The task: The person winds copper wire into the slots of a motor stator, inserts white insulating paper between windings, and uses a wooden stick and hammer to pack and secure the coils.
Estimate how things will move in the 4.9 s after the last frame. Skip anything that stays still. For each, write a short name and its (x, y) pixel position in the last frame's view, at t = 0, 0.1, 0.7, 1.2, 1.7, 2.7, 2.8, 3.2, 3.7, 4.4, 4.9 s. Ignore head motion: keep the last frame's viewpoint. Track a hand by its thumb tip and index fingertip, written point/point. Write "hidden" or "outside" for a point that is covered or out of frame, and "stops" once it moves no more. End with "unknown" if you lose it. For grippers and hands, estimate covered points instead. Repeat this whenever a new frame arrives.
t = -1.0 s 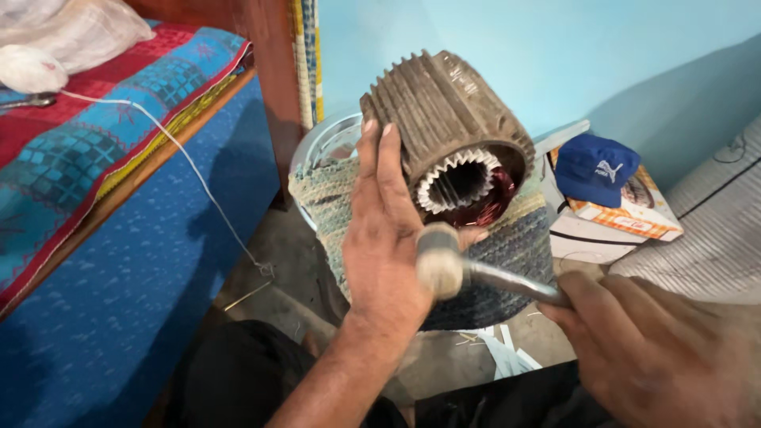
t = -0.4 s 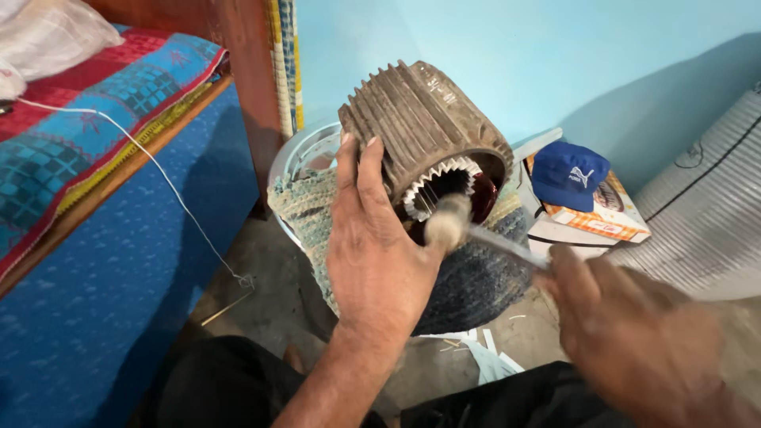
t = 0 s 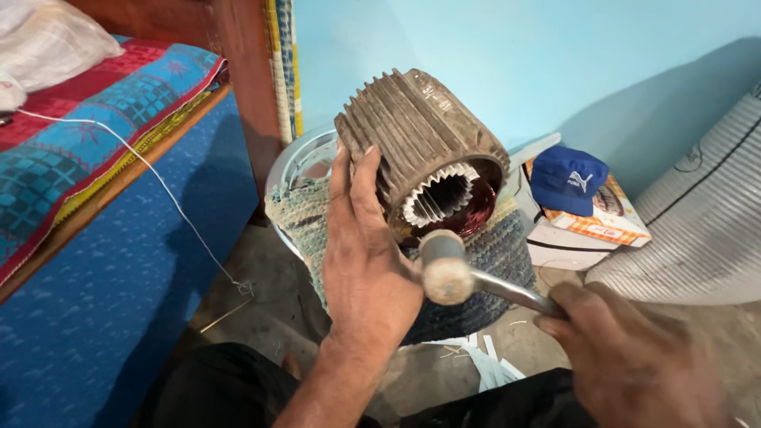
metal-handled hammer: (497, 287) (543, 266) (480, 253) (503, 248) (525, 271) (510, 225) (533, 238) (488, 276) (485, 287) (489, 262) (485, 247)
left hand: (452, 237)/(365, 149) (440, 248)/(366, 151) (420, 249)/(368, 151) (453, 247)/(368, 151) (444, 250)/(369, 150) (462, 232)/(375, 151) (465, 238)/(378, 148) (459, 232)/(388, 138) (450, 238)/(386, 138) (426, 226)/(381, 140) (443, 246)/(382, 141)
right hand: (556, 317)/(567, 286) (575, 314)/(586, 295) (515, 298)/(530, 287) (557, 306)/(570, 289) (530, 299)/(548, 283) (556, 267)/(564, 252) (560, 283)/(559, 276) (504, 304)/(466, 327) (489, 304)/(449, 326) (522, 295)/(548, 295) (501, 291)/(521, 294)

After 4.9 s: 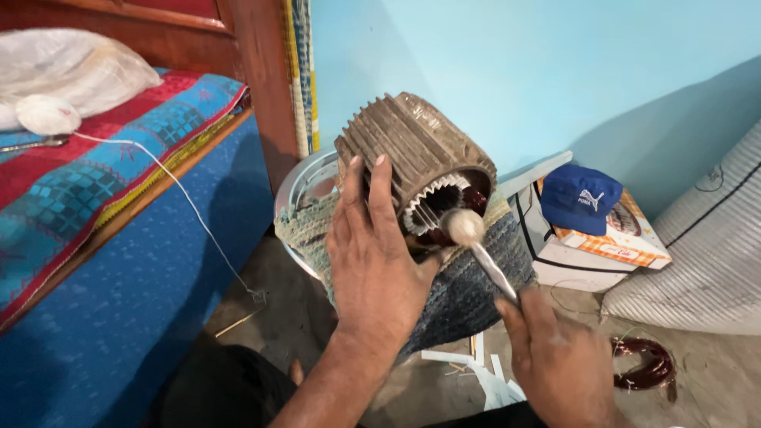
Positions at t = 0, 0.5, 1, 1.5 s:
metal-handled hammer: (486, 262) (545, 134) (523, 130) (515, 259)
finned motor stator: (416, 169) (418, 170) (418, 172) (419, 189)
woven cloth mat: (440, 285) (440, 285) (408, 284) (367, 282)
left hand: (441, 258)/(378, 159) (410, 232)/(355, 148) (342, 177)/(328, 137) (384, 136)/(356, 109)
right hand: (500, 306)/(522, 309) (522, 177)/(509, 179) (494, 164)/(486, 168) (458, 318)/(461, 300)

